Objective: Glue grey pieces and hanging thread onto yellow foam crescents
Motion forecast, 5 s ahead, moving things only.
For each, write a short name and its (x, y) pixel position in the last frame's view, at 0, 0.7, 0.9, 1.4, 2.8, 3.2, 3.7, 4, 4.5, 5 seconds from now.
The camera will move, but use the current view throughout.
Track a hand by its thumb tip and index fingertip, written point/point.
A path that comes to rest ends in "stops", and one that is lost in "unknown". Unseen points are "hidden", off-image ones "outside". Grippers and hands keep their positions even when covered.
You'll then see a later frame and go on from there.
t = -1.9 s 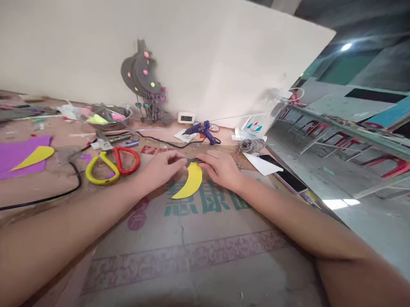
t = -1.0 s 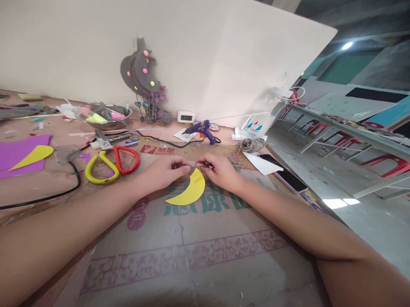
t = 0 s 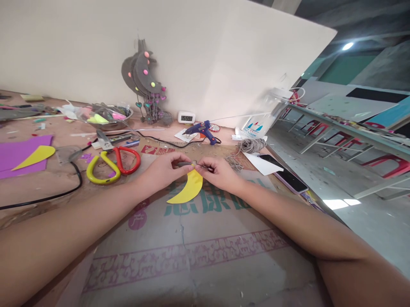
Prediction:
small metal thread snips: (206, 167) (206, 167) (206, 168) (206, 164) (196, 165) stops
left hand: (193, 167)/(192, 164) (191, 159)/(188, 163) (191, 163)/(188, 168) (189, 157)/(187, 165) (191, 161)/(183, 171) stops
right hand: (197, 168)/(199, 175) (196, 168)/(199, 175) (196, 169)/(198, 174) (198, 165)/(200, 170) (200, 167)/(194, 162) (203, 163)/(195, 157) stops

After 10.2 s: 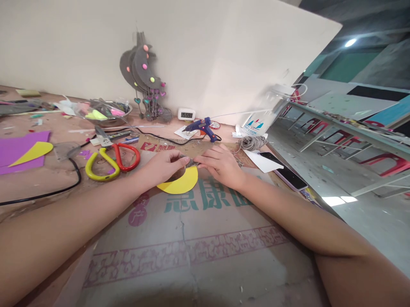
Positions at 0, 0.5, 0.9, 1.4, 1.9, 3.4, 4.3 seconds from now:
yellow foam crescent: (183, 183) (184, 183) (183, 184) (183, 184) (183, 184) (188, 170) (187, 171)
small metal thread snips: (195, 163) (197, 162) (197, 163) (197, 163) (196, 164) (208, 161) (208, 161)
left hand: (192, 159)/(185, 168) (191, 158)/(184, 168) (192, 159)/(185, 167) (192, 159)/(184, 168) (192, 160)/(185, 167) (186, 157)/(187, 162) (181, 149)/(180, 157)
right hand: (200, 166)/(194, 160) (200, 167)/(195, 158) (199, 167)/(197, 160) (197, 168)/(197, 162) (198, 167)/(197, 163) (197, 162)/(200, 168) (198, 161)/(202, 168)

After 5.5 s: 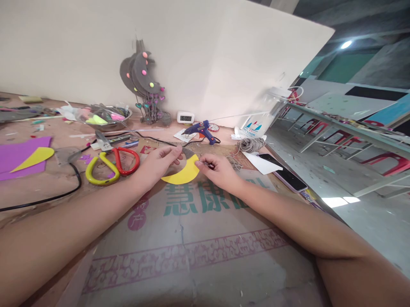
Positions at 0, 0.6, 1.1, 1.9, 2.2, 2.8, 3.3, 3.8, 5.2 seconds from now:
yellow foam crescent: (186, 174) (185, 177) (184, 178) (183, 186) stops
small metal thread snips: (207, 164) (207, 166) (207, 164) (196, 165) stops
left hand: (183, 150)/(185, 156) (189, 158)/(185, 165) (187, 154)/(182, 164) (190, 160)/(184, 169) stops
right hand: (196, 164)/(201, 170) (195, 165)/(198, 173) (197, 163)/(199, 168) (200, 167)/(197, 162) (201, 166)/(198, 161) (200, 167)/(197, 163) (201, 167)/(198, 161) (200, 169)/(197, 163) (199, 170)/(196, 165)

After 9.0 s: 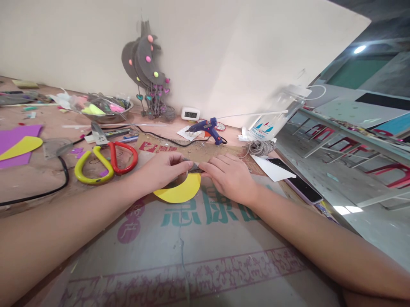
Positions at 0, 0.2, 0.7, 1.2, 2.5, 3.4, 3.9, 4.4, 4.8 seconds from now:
yellow foam crescent: (184, 192) (185, 192) (185, 192) (184, 192) (197, 171) (208, 164) (195, 183) (190, 181) (206, 154)
small metal thread snips: (197, 169) (199, 169) (200, 169) (198, 169) (221, 157) (235, 147) (219, 165) (215, 172) (211, 175)
grey crescent piece: hidden hidden hidden hidden (199, 146) (209, 137) (189, 156) (189, 155) (197, 151)
left hand: (196, 163)/(185, 173) (196, 163)/(186, 173) (195, 162)/(185, 172) (195, 163)/(183, 173) (189, 154)/(187, 161) (180, 141)/(188, 151) (198, 164)/(192, 166) (197, 160)/(189, 165) (198, 158)/(192, 168)
right hand: (203, 174)/(200, 166) (204, 173)/(200, 166) (204, 173)/(201, 165) (203, 174)/(200, 167) (211, 155)/(214, 166) (223, 146)/(223, 155) (206, 163)/(208, 172) (201, 171)/(203, 176) (215, 171)/(211, 168)

